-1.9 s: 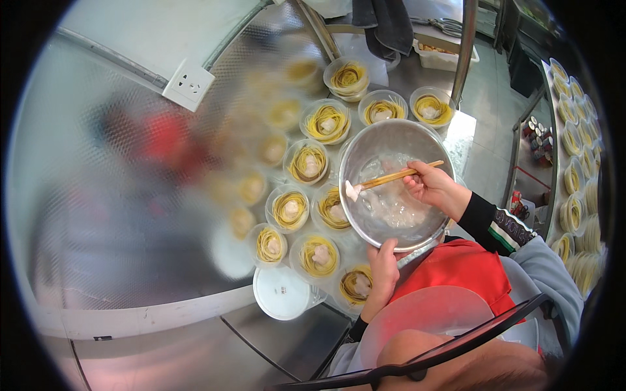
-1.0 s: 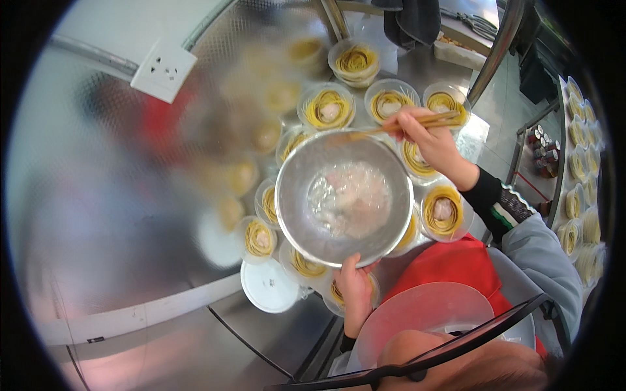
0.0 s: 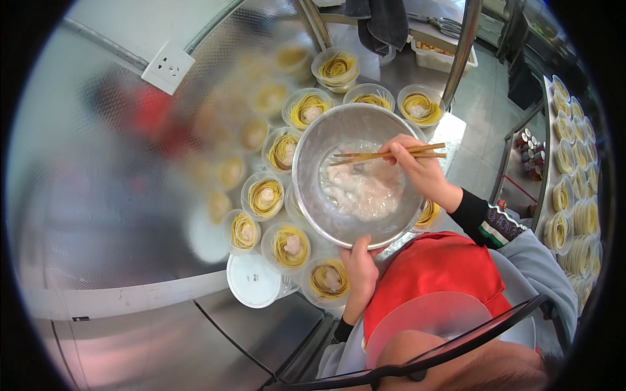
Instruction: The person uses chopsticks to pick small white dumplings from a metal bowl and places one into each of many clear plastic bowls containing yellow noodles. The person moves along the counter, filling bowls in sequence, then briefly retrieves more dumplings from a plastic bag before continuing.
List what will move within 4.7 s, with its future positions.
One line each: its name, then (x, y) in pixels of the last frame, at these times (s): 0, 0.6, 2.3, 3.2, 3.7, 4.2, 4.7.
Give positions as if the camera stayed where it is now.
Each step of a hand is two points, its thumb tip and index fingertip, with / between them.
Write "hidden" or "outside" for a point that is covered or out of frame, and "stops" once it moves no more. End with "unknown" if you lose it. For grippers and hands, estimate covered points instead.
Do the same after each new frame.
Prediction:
metal mixing bowl: (360, 176) (368, 166) (370, 169) (379, 166) (300, 186) (295, 189) (352, 178)
pair of wooden chopsticks: (388, 154) (377, 157) (394, 137) (376, 159) (372, 58) (387, 106) (376, 180)
white dumpling piece: hidden (330, 179) (340, 66) (340, 66) hidden hidden hidden
white dumpling piece: hidden hidden (342, 144) (325, 168) (329, 59) (338, 67) (338, 67)
left hand: (365, 236)/(359, 223) (367, 222)/(364, 211) (370, 228)/(362, 215) (377, 223)/(372, 211) (315, 238)/(311, 228) (312, 241)/(301, 230) (355, 236)/(349, 226)
right hand: (392, 146)/(384, 152) (383, 139)/(376, 150) (393, 130)/(388, 136) (393, 146)/(384, 154) (379, 49)/(370, 55) (398, 92)/(386, 105) (368, 180)/(367, 178)

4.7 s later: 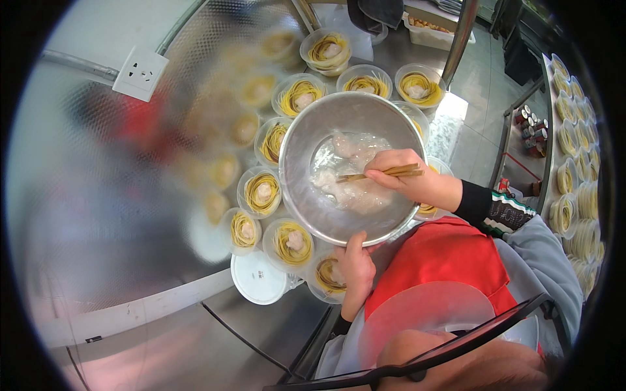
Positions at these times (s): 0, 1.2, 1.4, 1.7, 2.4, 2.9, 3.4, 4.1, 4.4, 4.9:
metal mixing bowl: (352, 169) (374, 162) (349, 168) (274, 198) (295, 191) (411, 162) (496, 193) (546, 231) (541, 225) (534, 223)
pair of wooden chopsticks: (379, 174) (375, 171) (358, 124) (370, 44) (439, 100) (484, 196) (531, 217) (555, 235) (573, 266) (577, 267)
white dumpling piece: hidden (325, 196) (307, 143) (319, 48) (435, 94) stops
white dumpling piece: hidden hidden hidden hidden hidden hidden (521, 173) (547, 207) (577, 235) (585, 235)
left hand: (360, 232)/(352, 220) (374, 224)/(376, 214) (355, 227)/(356, 218) (299, 253)/(296, 241) (310, 249)/(306, 235) (394, 226)/(388, 206) (465, 244)/(463, 222) (525, 262)/(524, 252) (521, 254)/(520, 242) (514, 250)/(512, 237)
right hand: (371, 174)/(370, 172) (389, 149)/(382, 162) (390, 102)/(381, 113) (378, 32)/(367, 38) (468, 85)/(447, 93) (489, 190)/(479, 192) (531, 215)/(530, 212) (564, 236)/(559, 236) (578, 275)/(576, 271) (579, 273)/(577, 265)

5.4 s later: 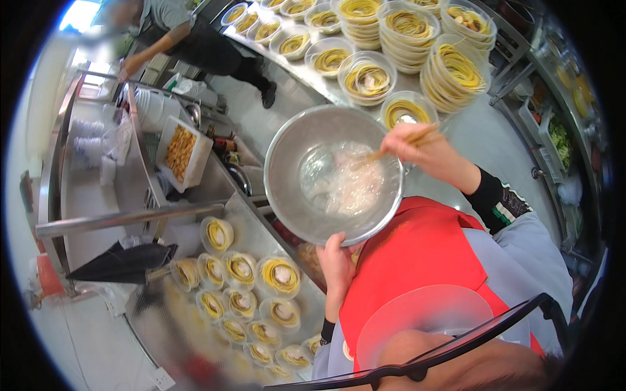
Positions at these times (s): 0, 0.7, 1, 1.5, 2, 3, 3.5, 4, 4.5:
metal mixing bowl: (334, 176) (337, 175) (338, 172) (341, 172) (339, 176) (349, 169) (357, 160) (361, 158) (356, 162)
pair of wooden chopsticks: (397, 145) (366, 174) (360, 192) (369, 191) (374, 182) (384, 149) (387, 134) (369, 161) (363, 161)
white dumpling piece: hidden hidden hidden hidden hidden (325, 150) (320, 147) (311, 164) (304, 179)
left hand: (341, 235)/(336, 218) (343, 237)/(340, 215) (342, 235)/(338, 214) (343, 233)/(337, 221) (341, 237)/(343, 226) (345, 232)/(340, 216) (347, 223)/(341, 208) (350, 220)/(347, 202) (348, 223)/(343, 207)
right hand: (392, 141)/(388, 145) (359, 180)/(357, 176) (355, 196)/(354, 195) (364, 190)/(363, 194) (366, 187)/(367, 184) (378, 144)/(373, 146) (397, 122)/(381, 131) (374, 148)/(365, 153) (374, 144)/(363, 156)

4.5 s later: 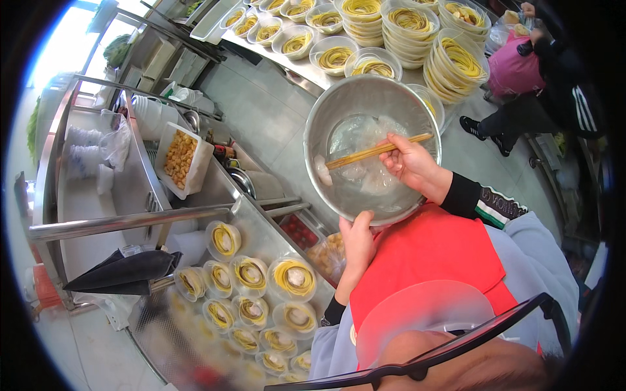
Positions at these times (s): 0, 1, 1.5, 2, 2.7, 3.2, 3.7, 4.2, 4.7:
metal mixing bowl: (372, 152) (342, 164) (367, 151) (350, 160) (354, 157) (379, 151) (363, 155) (340, 166) (316, 193)
pair of wooden chopsticks: (379, 150) (408, 130) (395, 112) (399, 95) (398, 134) (386, 122) (379, 118) (414, 75) (416, 38)
white dumpling piece: (322, 170) (382, 73) (382, 73) (382, 73) hidden hidden hidden hidden hidden
white dumpling piece: hidden hidden (337, 128) (332, 111) (380, 74) stops
white dumpling piece: hidden hidden hidden hidden hidden (327, 140) (316, 135) (344, 75) (358, 27)
left hand: (369, 212)/(361, 198) (351, 226)/(345, 209) (367, 216)/(355, 202) (360, 221)/(357, 205) (361, 218)/(352, 204) (374, 211)/(365, 196) (361, 212)/(354, 199) (350, 228)/(344, 212) (333, 248)/(328, 237)
right hand: (390, 132)/(379, 144) (403, 128)/(399, 129) (404, 98)/(391, 110) (421, 78)/(405, 90) (387, 130)/(386, 132) (394, 106)/(383, 118) (400, 99)/(389, 111) (432, 64)/(419, 71) (441, 37)/(429, 40)

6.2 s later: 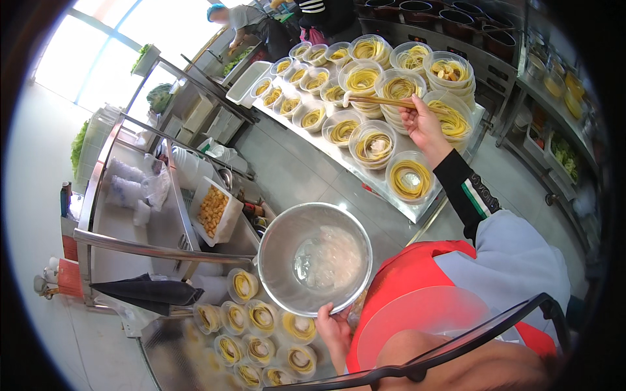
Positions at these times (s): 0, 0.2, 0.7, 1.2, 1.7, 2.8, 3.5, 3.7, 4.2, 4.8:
metal mixing bowl: (315, 260) (315, 260) (321, 251) (325, 239) (336, 229) (360, 218) (355, 217) (353, 214) (346, 211) (343, 218)
pair of wooden chopsticks: (394, 103) (397, 131) (372, 194) (342, 206) (336, 203) (371, 185) (451, 124) (478, 127) (394, 211) (386, 213)
white dumpling piece: (346, 99) (374, 143) (378, 146) (378, 146) (378, 146) (378, 146) (378, 146) (378, 146) (378, 146) hidden
white dumpling piece: hidden hidden hidden (303, 214) (304, 211) (327, 205) (393, 113) (451, 121) hidden hidden
left hand: (330, 307)/(328, 299) (330, 307)/(329, 299) (336, 300)/(328, 288) (339, 289)/(335, 276) (342, 278)/(336, 267) (355, 271)/(354, 258) (350, 267)/(351, 255) (348, 265)/(348, 253) (348, 262)/(348, 253) (350, 274)/(350, 259)
right hand: (413, 97)/(404, 101) (400, 117)/(396, 125) (366, 197)/(366, 203) (339, 208)/(338, 208) (332, 201)/(331, 206) (376, 169)/(369, 179) (472, 121)/(459, 124) (481, 114)/(473, 119) (384, 211)/(389, 218) (373, 216)/(374, 214)

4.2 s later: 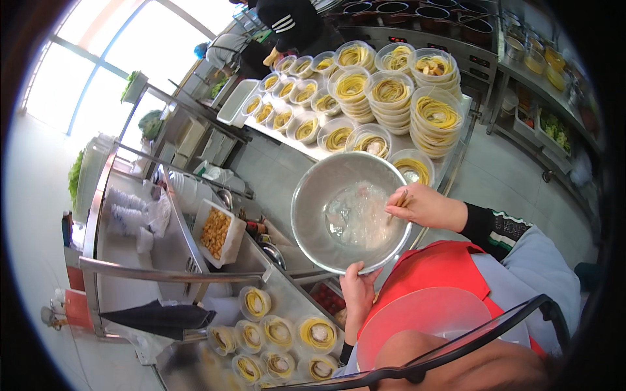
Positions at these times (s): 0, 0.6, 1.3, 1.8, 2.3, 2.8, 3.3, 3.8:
metal mixing bowl: (351, 213) (340, 227) (342, 230) (343, 223) (344, 223) (349, 217) (343, 225) (290, 339)
pair of wooden chopsticks: (398, 205) (397, 203) (383, 195) (375, 184) (366, 204) (379, 186) (390, 194) (330, 271)
white dumpling piece: hidden hidden hidden (324, 219) (317, 240) (324, 215) (332, 219) hidden
left hand: (359, 262)/(359, 254) (363, 273)/(361, 259) (365, 273)/(357, 262) (367, 269)/(359, 258) (368, 268)/(362, 255) (367, 265)/(366, 252) (364, 272)/(366, 261) (338, 349)/(337, 340)
right hand: (389, 206)/(394, 213) (380, 212)/(381, 211) (368, 197)/(365, 202) (372, 177)/(364, 187) (368, 186)/(361, 201) (387, 165)/(379, 180) (377, 197)/(371, 202) (315, 278)/(318, 286)

